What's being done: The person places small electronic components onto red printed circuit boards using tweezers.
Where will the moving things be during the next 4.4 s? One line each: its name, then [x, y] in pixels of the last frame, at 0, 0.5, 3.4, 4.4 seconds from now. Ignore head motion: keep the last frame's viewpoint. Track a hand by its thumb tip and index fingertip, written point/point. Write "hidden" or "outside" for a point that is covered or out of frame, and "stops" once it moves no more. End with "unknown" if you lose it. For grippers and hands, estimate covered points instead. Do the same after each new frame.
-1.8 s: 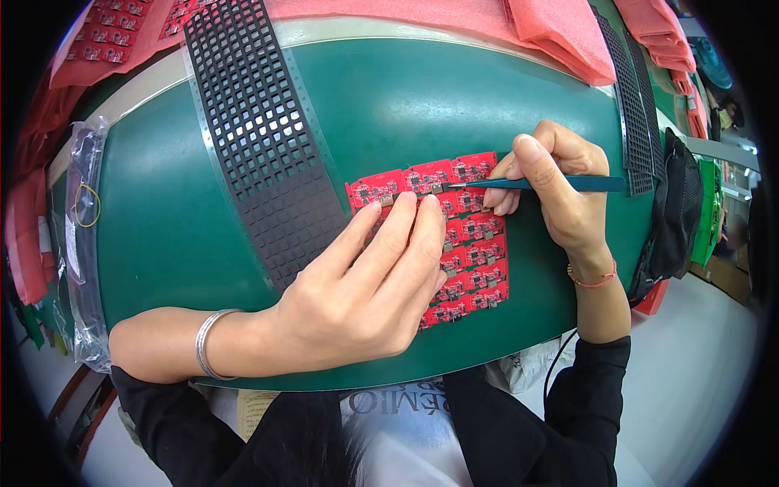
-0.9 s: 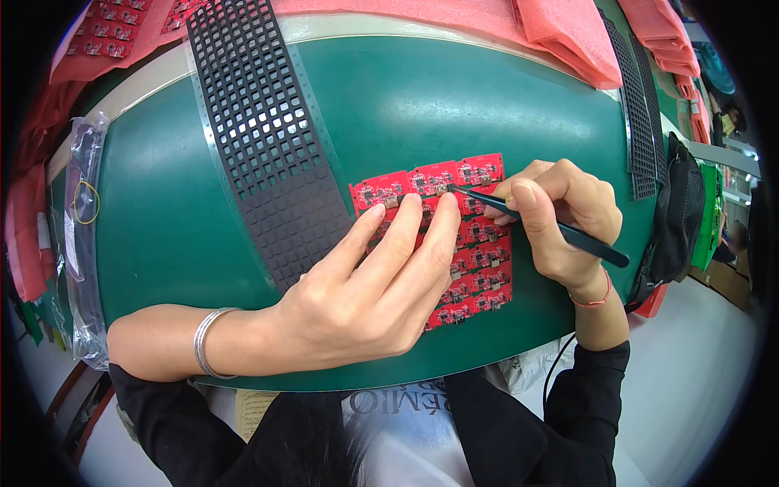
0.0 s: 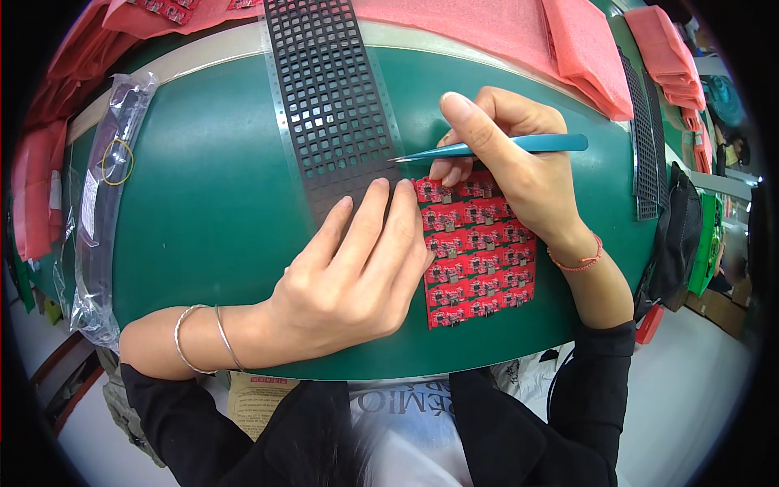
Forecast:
teal tweezers: [491, 149] [486, 150] [596, 203] [590, 214]
left hand: [406, 247]/[402, 209] [406, 246]/[399, 209] [490, 261]/[507, 225] [483, 256]/[505, 219]
right hand: [445, 106]/[460, 155] [435, 108]/[452, 154] [592, 170]/[579, 191] [577, 179]/[571, 202]

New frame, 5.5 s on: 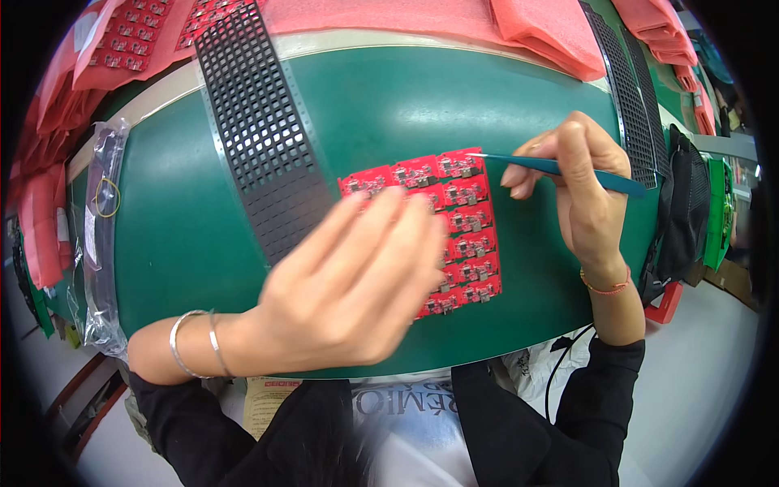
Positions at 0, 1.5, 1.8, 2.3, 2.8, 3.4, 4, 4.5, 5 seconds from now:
teal tweezers: [560, 168] [376, 132] [479, 198] [487, 217] [484, 215] [486, 214] [483, 218] [495, 195] [366, 140]
small black square pad: hidden hidden [381, 209] [395, 220] [395, 220] [397, 219] [395, 221] hidden hidden
left hand: [421, 263]/[423, 221] [330, 244]/[327, 209] [350, 272]/[352, 232] [363, 275]/[371, 234] unknown
right hand: [552, 126]/[536, 157] [318, 116]/[350, 138] [436, 164]/[458, 191] [447, 184]/[461, 207] [444, 184]/[460, 207] [453, 181]/[467, 204] [443, 191]/[455, 208] [470, 151]/[477, 185] [301, 123]/[347, 154]

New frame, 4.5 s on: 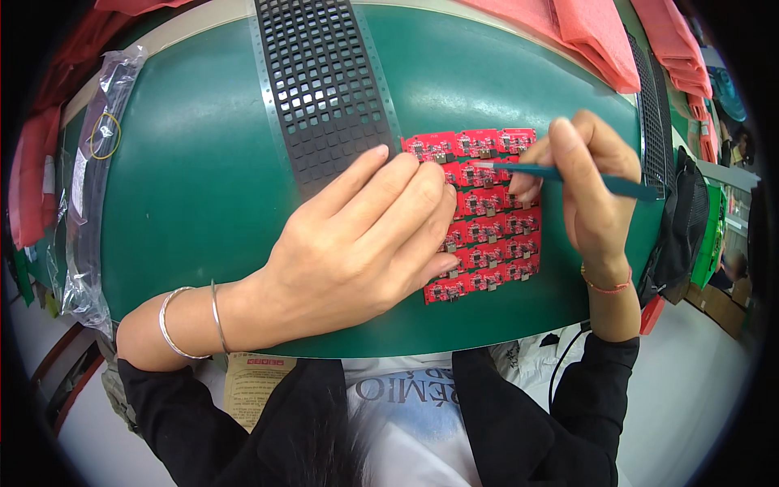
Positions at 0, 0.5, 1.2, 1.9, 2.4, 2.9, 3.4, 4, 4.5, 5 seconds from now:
teal tweezers: [567, 175] [457, 97] [458, 95] [573, 189] [571, 191] [580, 154] [445, 96] [442, 98] [496, 50] [596, 186]
small black square pad: hidden hidden [344, 122] [492, 183] [491, 185] [497, 183] hidden hidden hidden hidden
small black square pad: hidden hidden hidden hidden hidden hidden hidden [335, 124] [370, 55] [522, 182]
left hand: [431, 263]/[445, 193] [390, 223]/[391, 172] [391, 223]/[397, 172] [449, 248]/[465, 195] [450, 246]/[466, 193] [426, 252]/[431, 173] [392, 227]/[386, 173] [394, 227]/[387, 171] [395, 227]/[393, 172] [484, 255]/[496, 196]
right hand: [553, 130]/[548, 164] [390, 62]/[424, 109] [396, 59]/[411, 95] [552, 153]/[555, 178] [545, 158]/[551, 183] [545, 106]/[552, 147] [372, 71]/[405, 111] [372, 67]/[407, 109] outside/[467, 36] [579, 156]/[579, 175]

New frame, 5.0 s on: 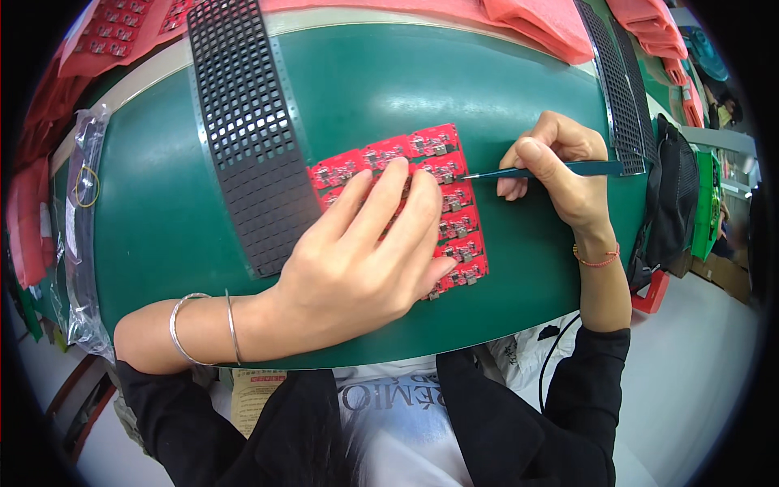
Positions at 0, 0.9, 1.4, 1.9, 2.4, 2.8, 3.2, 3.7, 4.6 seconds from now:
teal tweezers: [544, 170] [540, 163] [541, 163] [541, 165] [470, 146] [327, 122] [327, 121] [319, 102] [330, 121]
left hand: [428, 259]/[428, 199] [417, 257]/[423, 197] [417, 258]/[424, 198] [418, 258]/[426, 197] [304, 231]/[292, 193] [290, 232]/[285, 199] [292, 234]/[285, 197] [293, 236]/[283, 200] [297, 229]/[280, 204]
right hand: [517, 141]/[525, 161] [505, 146]/[515, 162] [500, 146]/[513, 161] [499, 149]/[513, 163] [394, 120]/[422, 144] [264, 107]/[305, 135] [268, 105]/[306, 132] [266, 65]/[294, 101] [265, 108]/[301, 129]

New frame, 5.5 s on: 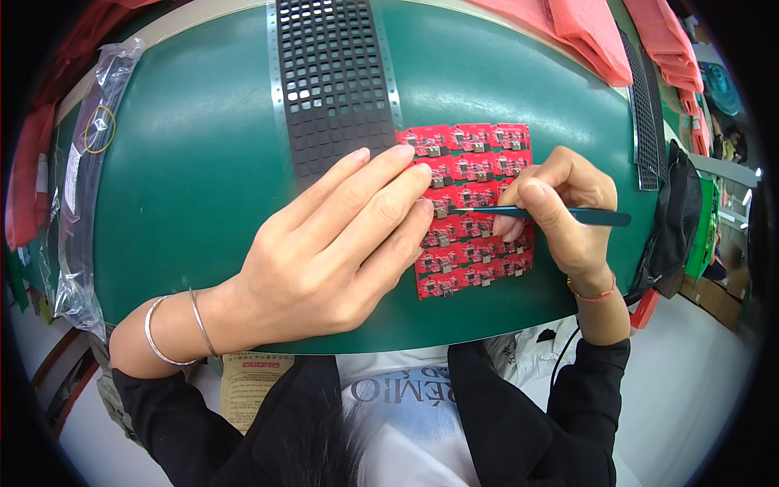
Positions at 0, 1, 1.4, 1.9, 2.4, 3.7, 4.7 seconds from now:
teal tweezers: [543, 213] [537, 221] [552, 161] [429, 83] [424, 85] [566, 213] [566, 214]
small black square pad: hidden hidden hidden hidden [317, 112] [488, 208] [489, 206]
left hand: [387, 244]/[413, 202] [391, 245]/[417, 204] [435, 282]/[433, 192] [401, 240]/[376, 163] [380, 227]/[375, 165] [448, 258]/[468, 207] unknown
right hand: [515, 183]/[521, 197] [500, 198]/[509, 208] [524, 111]/[530, 151] [359, 59]/[386, 93] [356, 62]/[380, 89] [543, 186]/[545, 204] [537, 189]/[542, 203]

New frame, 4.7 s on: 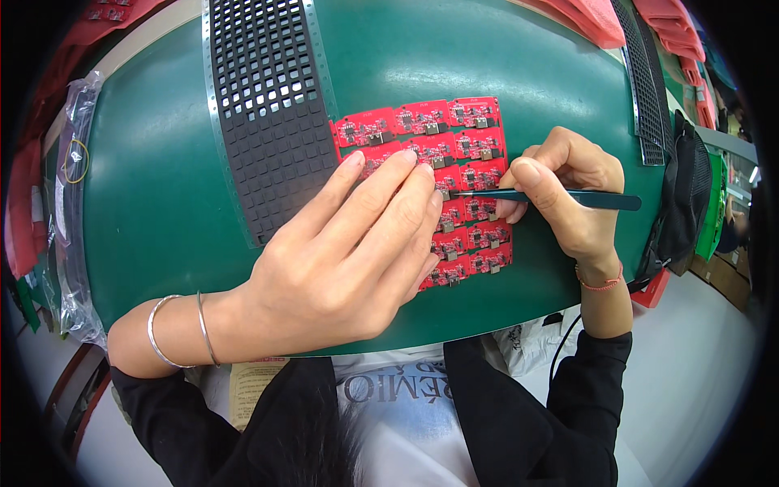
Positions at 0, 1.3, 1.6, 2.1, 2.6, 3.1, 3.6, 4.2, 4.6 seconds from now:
teal tweezers: [548, 197] [554, 122] [347, 58] [332, 65] [329, 67] [586, 174] [586, 188] stops
small black square pad: hidden hidden hidden hidden [231, 119] [476, 181] [500, 187] [500, 184] hidden
right hand: [508, 169]/[519, 186] [517, 58]/[514, 106] [243, 71]/[300, 97] [248, 61]/[297, 87] [242, 75]/[285, 91] [546, 144]/[558, 158] [556, 166]/[563, 178] [549, 163]/[560, 177] [556, 157]/[567, 177]

